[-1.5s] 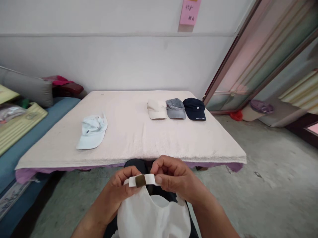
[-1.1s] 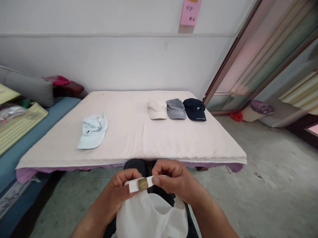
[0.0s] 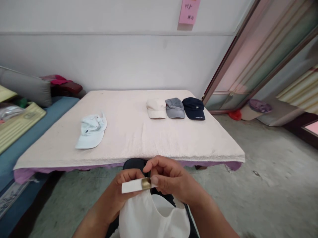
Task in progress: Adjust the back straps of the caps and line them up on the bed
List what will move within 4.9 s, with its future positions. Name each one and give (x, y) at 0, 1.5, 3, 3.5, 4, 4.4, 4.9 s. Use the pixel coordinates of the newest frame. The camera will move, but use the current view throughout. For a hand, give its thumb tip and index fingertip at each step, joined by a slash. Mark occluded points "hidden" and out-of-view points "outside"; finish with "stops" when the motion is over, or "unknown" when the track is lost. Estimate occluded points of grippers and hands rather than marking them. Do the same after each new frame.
white cap with CK logo: (154, 216) (150, 165) (202, 132) stops
pale blue cap with polo logo: (92, 131) (92, 131) (92, 131) (94, 129) (143, 158) (143, 172) (146, 171)
left hand: (147, 187)/(142, 187) (134, 147)/(136, 147) (84, 151)/(86, 150) (95, 147)/(91, 143) (130, 189)/(134, 180) (117, 158)/(122, 157) (133, 181)/(137, 164)
right hand: (151, 179)/(146, 172) (201, 185)/(188, 174) unknown

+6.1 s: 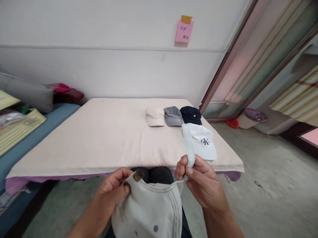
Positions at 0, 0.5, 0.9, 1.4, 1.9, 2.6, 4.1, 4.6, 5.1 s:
pale blue cap with polo logo: (148, 209) (154, 223) (152, 231) (152, 230) (151, 229) (149, 226) (150, 224) (149, 226) (151, 227)
left hand: (134, 185)/(135, 181) (142, 185)/(143, 187) (143, 192)/(141, 195) (147, 189)/(145, 186) (148, 187)/(145, 186) (143, 184)/(144, 184) (145, 186)/(144, 189) (149, 187)/(144, 189) (150, 195)/(141, 189)
right hand: (188, 166)/(183, 163) (212, 176)/(207, 177) (180, 184)/(179, 190) (167, 191)/(164, 194) (163, 186)/(166, 195) (158, 188)/(157, 195) (151, 191)/(157, 199) (151, 191)/(144, 180) (151, 180)/(145, 176)

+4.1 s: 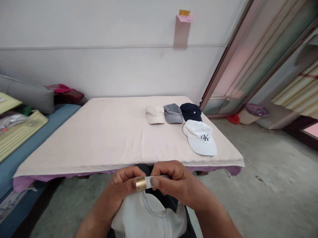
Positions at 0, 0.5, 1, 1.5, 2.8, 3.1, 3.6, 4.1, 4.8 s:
pale blue cap with polo logo: (149, 214) (149, 215) (151, 217) (147, 213) (148, 215) (147, 212) (147, 206) (140, 180) (173, 130)
left hand: (144, 179)/(144, 183) (148, 181)/(143, 183) (149, 188)/(141, 182) (143, 185)/(140, 182) (145, 183)/(146, 182) (145, 179)/(144, 179) (137, 176)/(132, 174) (122, 152)/(128, 151) (159, 129)/(159, 129)
right hand: (149, 184)/(156, 191) (150, 183)/(143, 174) (150, 174)/(144, 170) (156, 182)/(155, 181) (148, 181)/(147, 179) (151, 176)/(151, 173) (159, 172)/(156, 172) (169, 184)/(166, 183) (184, 126)/(183, 125)

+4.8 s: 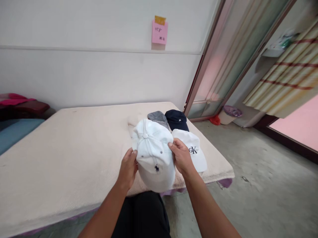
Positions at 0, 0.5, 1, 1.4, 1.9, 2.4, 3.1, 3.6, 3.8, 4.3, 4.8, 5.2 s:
pale blue cap with polo logo: (154, 153) (157, 162) (157, 153) (158, 158) (155, 167) (157, 168) (158, 157) (149, 166) stops
left hand: (138, 151)/(139, 149) (145, 158)/(147, 156) (146, 151)/(145, 149) (148, 154)/(153, 152) (139, 161)/(146, 156) (143, 158)/(143, 158) (142, 160)/(139, 156) (124, 191)/(125, 187) (119, 193)/(119, 185) (40, 189)/outside outside (52, 191)/(50, 213)
right hand: (168, 144)/(166, 142) (167, 153)/(165, 151) (166, 146)/(166, 143) (164, 149)/(163, 146) (166, 161)/(161, 152) (166, 155)/(164, 145) (168, 151)/(168, 144) (173, 174)/(173, 169) (157, 178)/(158, 171) (107, 159)/(130, 117) (48, 190)/(89, 118) (105, 169)/(105, 153)

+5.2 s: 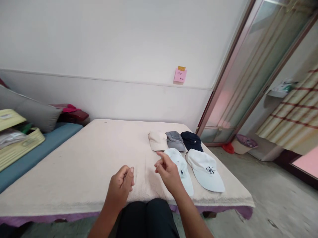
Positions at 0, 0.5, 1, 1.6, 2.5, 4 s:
pale blue cap with polo logo: (181, 170) (181, 170) (178, 167) (149, 206) outside outside
left hand: (134, 169)/(131, 182) (165, 211)/(160, 230) (171, 230)/outside (118, 181)/(127, 175) (163, 234)/(165, 213) (158, 235)/(155, 236)
right hand: (158, 164)/(156, 154) (194, 199)/(196, 198) (186, 182)/(186, 186) (175, 227)/(165, 217) (167, 220)/(159, 210) outside

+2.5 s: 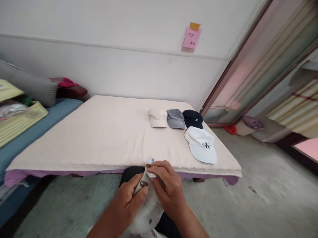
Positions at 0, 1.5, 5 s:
pale blue cap with polo logo: (148, 210) (144, 217) (88, 133)
left hand: (149, 188)/(154, 174) (143, 187)/(141, 188) unknown
right hand: (154, 178)/(147, 170) (156, 194)/(150, 194) (164, 157)/(163, 157)

